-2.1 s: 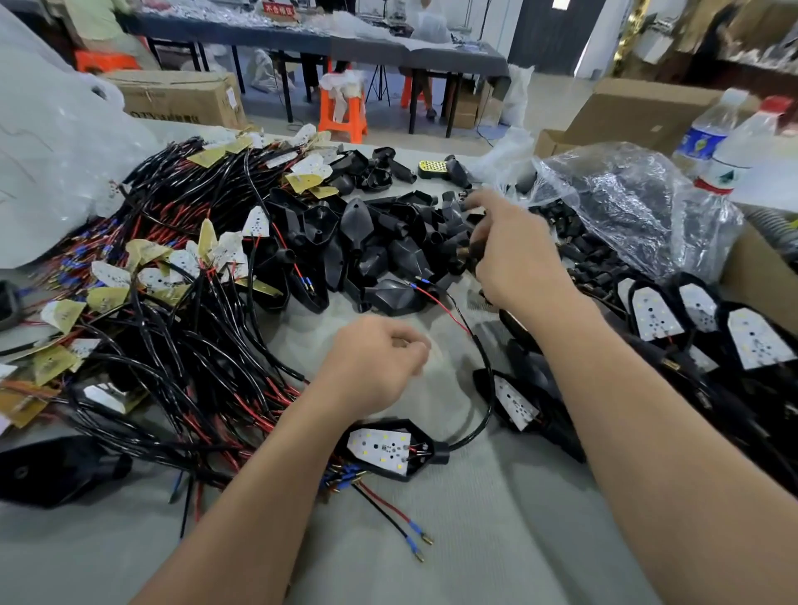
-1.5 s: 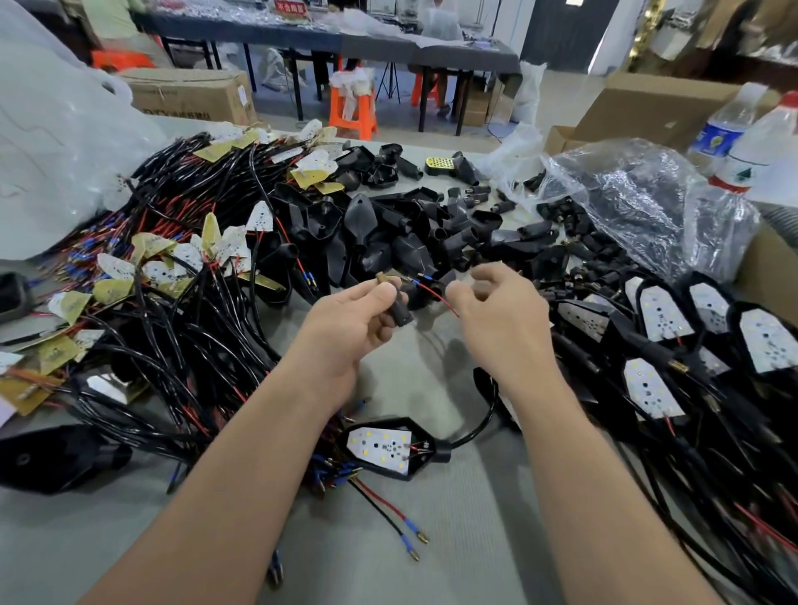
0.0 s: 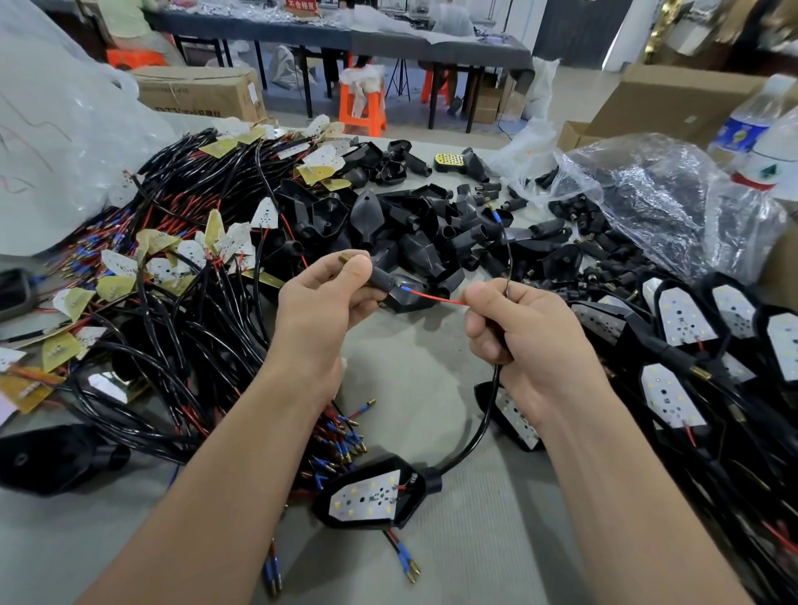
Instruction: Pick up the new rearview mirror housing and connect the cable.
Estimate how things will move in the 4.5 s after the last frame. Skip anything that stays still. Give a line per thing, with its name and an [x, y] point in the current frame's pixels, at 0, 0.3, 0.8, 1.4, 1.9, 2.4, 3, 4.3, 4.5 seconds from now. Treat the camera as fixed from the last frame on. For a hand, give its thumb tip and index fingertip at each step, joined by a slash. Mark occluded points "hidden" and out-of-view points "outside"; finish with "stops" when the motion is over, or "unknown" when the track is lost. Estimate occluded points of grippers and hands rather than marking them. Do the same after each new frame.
black mirror housing with LED board and cable: [374, 494] [373, 495] [361, 504] [354, 515] [334, 561] [343, 561] [341, 564] [355, 557] [362, 558]
black connector stalk: [380, 278] [399, 285] [438, 317] [414, 311] [396, 303] [380, 292] [382, 298] [400, 298] [410, 299]
left hand: [363, 260]/[371, 258] [382, 270]/[395, 272] [419, 284]/[451, 298] [388, 276]/[407, 292] [368, 270]/[383, 284] [346, 264]/[365, 277] [357, 268]/[370, 281] [374, 278]/[386, 284] [382, 278]/[397, 283]
right hand: [465, 291]/[469, 306] [463, 294]/[465, 305] [455, 291]/[427, 313] [494, 274]/[467, 258] [468, 276]/[437, 282] [448, 324]/[427, 312] [444, 324]/[421, 314] [444, 301]/[432, 309] [441, 307]/[435, 308]

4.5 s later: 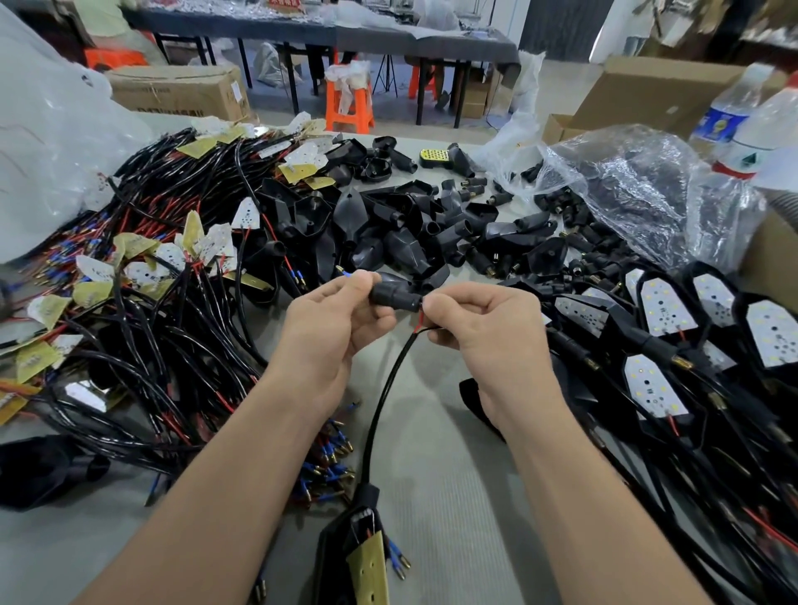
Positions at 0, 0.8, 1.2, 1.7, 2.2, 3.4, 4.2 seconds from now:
black mirror housing with LED board and cable: [353, 559] [353, 552] [353, 554] [352, 558] [349, 575] [369, 547] [393, 529]
black connector stalk: [395, 297] [393, 294] [389, 290] [377, 283] [374, 288] [355, 306] [379, 330]
left hand: [366, 277]/[382, 281] [368, 274]/[387, 280] [363, 276]/[375, 282] [348, 265]/[360, 276] [354, 265]/[362, 274] [302, 251]/[315, 262] [346, 254]/[379, 278]
right hand: [426, 304]/[419, 306] [418, 289]/[415, 320] [423, 306]/[424, 311] [415, 291]/[394, 311] [388, 293]/[379, 316] [395, 352]/[386, 303] [380, 344]/[375, 322]

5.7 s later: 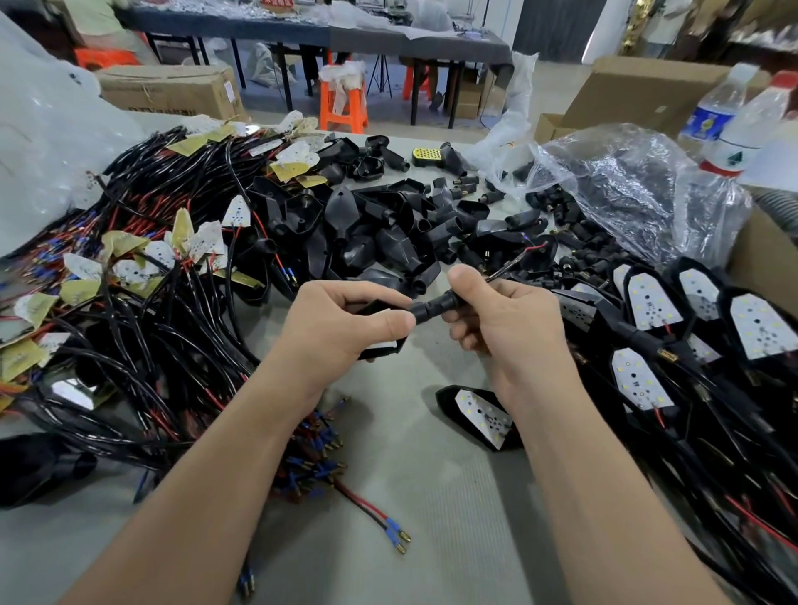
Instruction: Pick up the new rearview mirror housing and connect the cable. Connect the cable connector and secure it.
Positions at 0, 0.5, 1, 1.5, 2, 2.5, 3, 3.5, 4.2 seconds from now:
black mirror housing with LED board and cable: [380, 331] [391, 331] [414, 309] [411, 291] [401, 296] [396, 290] [582, 30] outside hidden
black connector stalk: [441, 304] [436, 305] [473, 290] [481, 274] [470, 314] [457, 304] [665, 116] outside hidden
left hand: [414, 319]/[412, 303] [424, 315]/[419, 298] [407, 324]/[422, 314] [400, 292]/[414, 312] [371, 263]/[407, 292] [369, 270]/[395, 288] [395, 295]/[413, 301] [450, 352]/[443, 386] [391, 331]/[415, 321]
right hand: [449, 267]/[457, 298] [436, 265]/[447, 302] [477, 247]/[488, 281] [562, 223]/[567, 261] [443, 309]/[448, 299] [451, 313]/[430, 296] [615, 144]/[607, 103] outside [552, 322]/[542, 282]

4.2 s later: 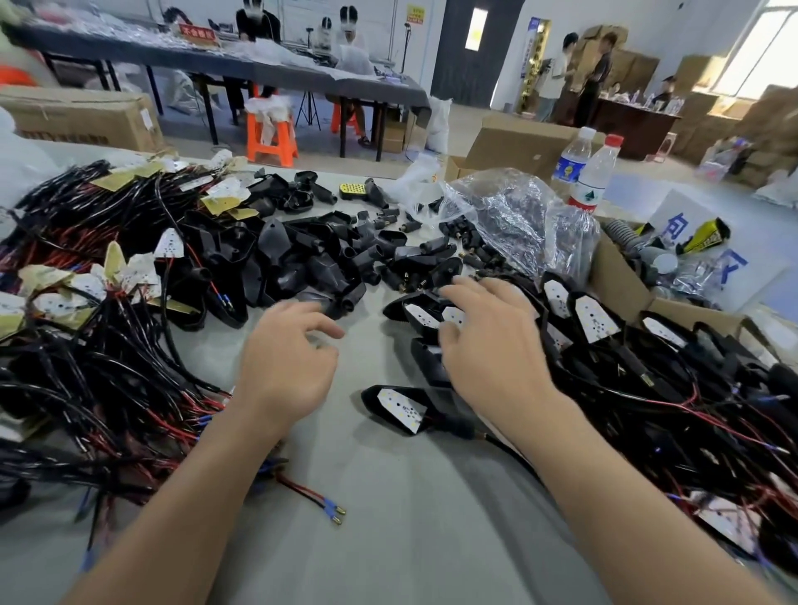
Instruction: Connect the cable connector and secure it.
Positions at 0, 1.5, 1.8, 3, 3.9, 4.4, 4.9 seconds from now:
black mirror housing shell: hidden [202, 261] [107, 271] [282, 300] [314, 307] [311, 308] [334, 300]
black cable with white LED board: hidden hidden [223, 299] [364, 273] [413, 276] [411, 277] [426, 294]
left hand: [323, 342]/[343, 332] [175, 237]/[203, 232] [51, 248]/[128, 233] [292, 314]/[289, 282] [317, 344]/[305, 296] [325, 339]/[315, 286] [273, 304]/[284, 297]
right hand: [450, 324]/[442, 293] [282, 283]/[269, 291] [219, 290]/[220, 300] [351, 292]/[344, 286] [392, 276]/[392, 274] [341, 299]/[341, 288] [352, 299]/[355, 281]

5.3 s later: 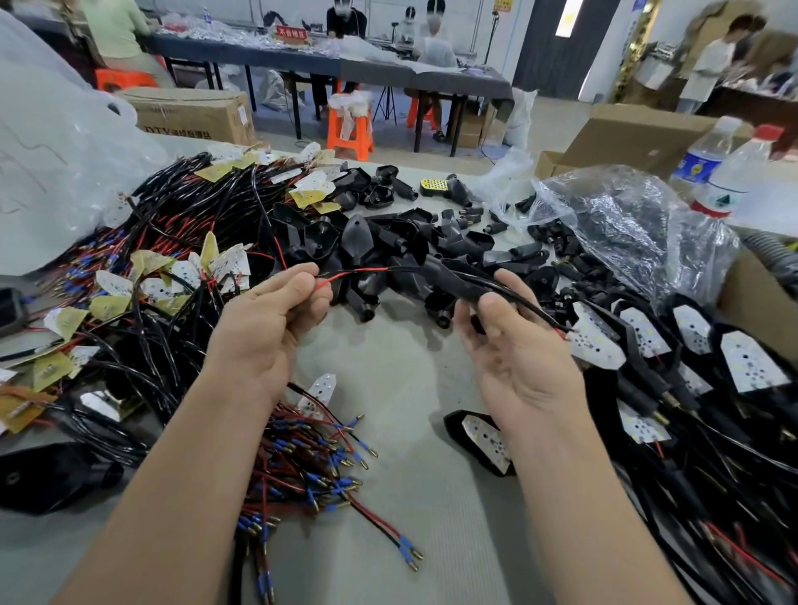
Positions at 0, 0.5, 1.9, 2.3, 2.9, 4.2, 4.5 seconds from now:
black mirror housing shell: [459, 282] [482, 285] [455, 327] [454, 318] [464, 324] [392, 525] [359, 543]
black cable with white LED board: [468, 277] [407, 271] [387, 326] [384, 324] [387, 319] [480, 389] [462, 391]
left hand: [307, 279]/[315, 272] [248, 277]/[249, 266] [430, 334]/[431, 306] [424, 330]/[430, 296] [421, 324]/[413, 283] [481, 441]/[467, 468] [446, 447]/[436, 479]
right hand: [469, 302]/[489, 271] [498, 289]/[512, 272] [492, 299]/[483, 287] [519, 288]/[479, 281] [469, 316]/[469, 310] [481, 302]/[468, 296] [494, 288]/[486, 287]

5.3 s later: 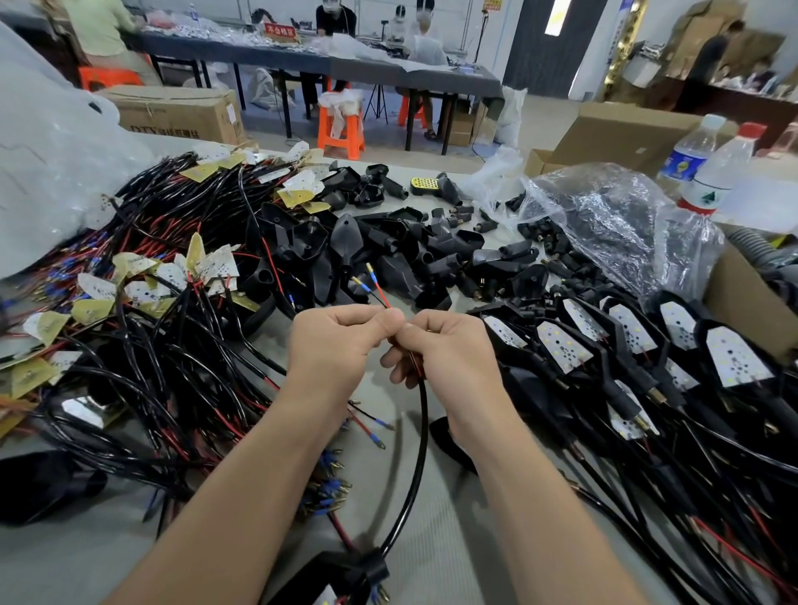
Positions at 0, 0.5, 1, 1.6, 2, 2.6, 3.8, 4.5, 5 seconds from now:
black mirror housing shell: [327, 584] [338, 576] [334, 583] [329, 592] [332, 598] [332, 600] [334, 593] [337, 583] hidden
black cable with white LED board: [423, 443] [420, 437] [392, 449] [388, 454] [383, 450] [370, 460] [398, 450] [404, 442] [388, 464]
black connector stalk: hidden hidden hidden [434, 310] [472, 299] [477, 305] [431, 329] [437, 335] [422, 348]
left hand: [398, 311]/[402, 319] [393, 308]/[404, 320] [390, 328]/[413, 329] [396, 334]/[404, 338] [405, 326]/[415, 321] [402, 323]/[415, 324] [427, 360]/[423, 351] [416, 352]/[420, 348] [373, 318]/[396, 310]
right hand: [396, 335]/[389, 349] [449, 302]/[430, 300] [463, 294]/[464, 279] [456, 313]/[438, 305] [486, 296]/[473, 285] [501, 300]/[491, 287] [447, 317]/[440, 311] [458, 315]/[438, 315] [447, 324]/[426, 334]

